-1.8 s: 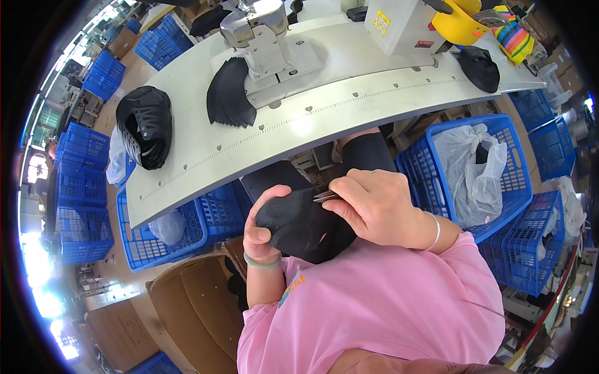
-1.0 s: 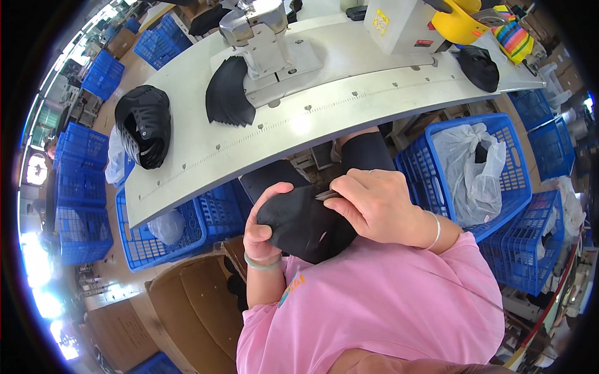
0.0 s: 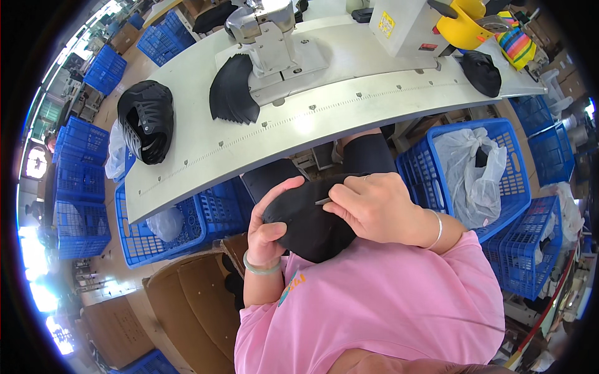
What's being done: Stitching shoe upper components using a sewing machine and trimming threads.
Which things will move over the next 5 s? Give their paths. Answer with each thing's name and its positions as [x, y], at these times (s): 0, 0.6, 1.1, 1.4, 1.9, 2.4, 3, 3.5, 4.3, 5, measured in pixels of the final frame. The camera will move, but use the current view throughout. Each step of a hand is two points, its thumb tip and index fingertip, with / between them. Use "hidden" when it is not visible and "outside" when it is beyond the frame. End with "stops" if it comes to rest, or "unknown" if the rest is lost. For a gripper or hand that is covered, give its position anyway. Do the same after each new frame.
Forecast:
black fabric shoe upper: [310, 219] [309, 215] [307, 214] [309, 210] [308, 210] [308, 208] [307, 203] stops
left hand: [280, 234]/[298, 178] [282, 230]/[294, 178] [280, 233]/[293, 199] [286, 234]/[292, 204] [280, 229]/[291, 201] [283, 232]/[291, 202] [284, 221]/[294, 198] [290, 225]/[296, 197] [286, 221]/[294, 195] [274, 204]/[295, 191]
right hand: [327, 208]/[344, 203] [328, 210]/[340, 202] [327, 212]/[335, 202] [326, 211]/[338, 206] [324, 210]/[336, 202] [325, 207]/[337, 202] [324, 212]/[330, 202] [321, 214]/[332, 206] [321, 213]/[330, 204] [318, 217]/[327, 206]

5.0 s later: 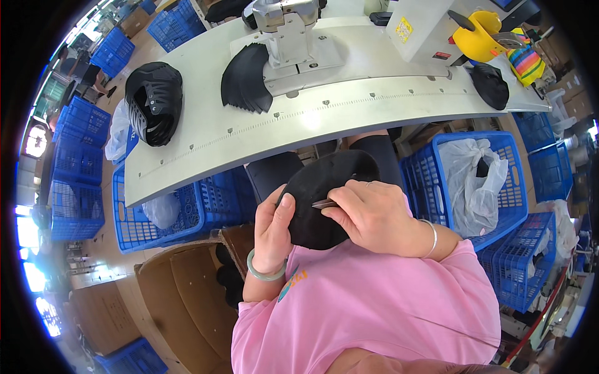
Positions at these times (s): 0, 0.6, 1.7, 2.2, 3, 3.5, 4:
left hand: [283, 195]/[303, 184] [289, 196]/[309, 189] [291, 199]/[312, 191] [295, 201]/[313, 200] [295, 190]/[317, 186] stops
right hand: [326, 211]/[336, 200] [326, 214]/[334, 203] [333, 212]/[344, 203] [330, 215]/[350, 211] [325, 218]/[342, 212] [326, 217]/[339, 210] [328, 216]/[339, 206]

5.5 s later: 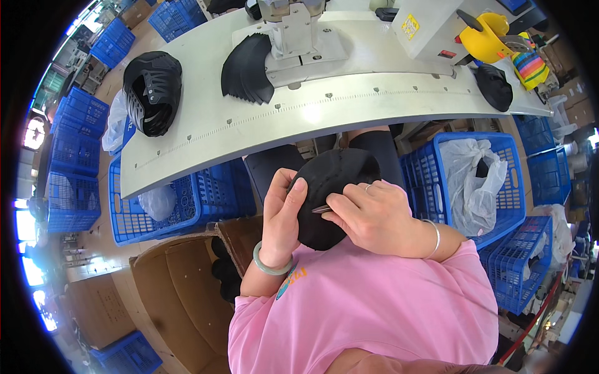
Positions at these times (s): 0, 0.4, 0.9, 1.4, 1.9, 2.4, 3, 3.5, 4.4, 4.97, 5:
left hand: [298, 180]/[303, 183] [300, 178]/[305, 181] [300, 178]/[314, 171] [302, 177]/[312, 177] [303, 180]/[314, 170] [301, 178]/[316, 169] [303, 178]/[317, 175] [307, 179]/[318, 177] [308, 171]/[323, 171] [312, 174]/[325, 172] [312, 175]/[325, 173]
right hand: [327, 215]/[335, 204] [324, 216]/[335, 205] [328, 210]/[340, 203] [329, 213]/[338, 202] [329, 212]/[342, 206] [333, 218]/[342, 209] [332, 220]/[343, 210] [332, 220]/[345, 210] [335, 215]/[345, 204] stops

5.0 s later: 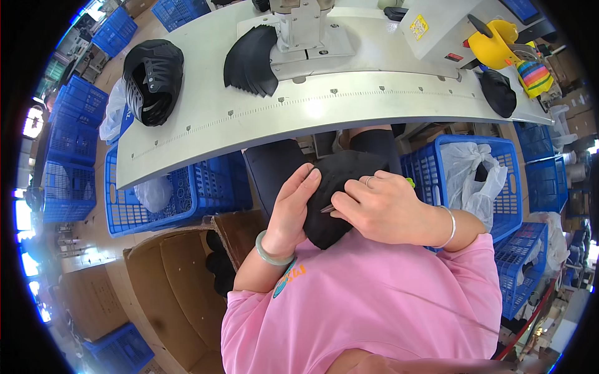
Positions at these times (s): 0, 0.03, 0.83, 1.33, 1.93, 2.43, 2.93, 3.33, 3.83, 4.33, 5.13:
black fabric shoe upper: [331, 187] [331, 187] [325, 166] [326, 179] stops
metal thread snips: [330, 209] [330, 209] [329, 173] [332, 188] [332, 190] [332, 189] [335, 186] [335, 187] [336, 196] [333, 201] [332, 200]
left hand: [314, 171]/[328, 169] [315, 171]/[328, 169] [292, 180]/[306, 165] [297, 184]/[313, 173] [304, 191]/[321, 181] [304, 187]/[321, 181] [304, 186]/[322, 179] [303, 188]/[320, 180] [297, 183]/[315, 178] stops
right hand: [336, 213]/[349, 204] [337, 213]/[350, 204] [329, 181]/[338, 171] [339, 195]/[347, 184] [339, 196]/[353, 189] [338, 197]/[351, 189] [340, 193]/[348, 182] [339, 194]/[350, 183] [338, 204]/[346, 191] [334, 206]/[353, 201] [332, 209]/[351, 203]

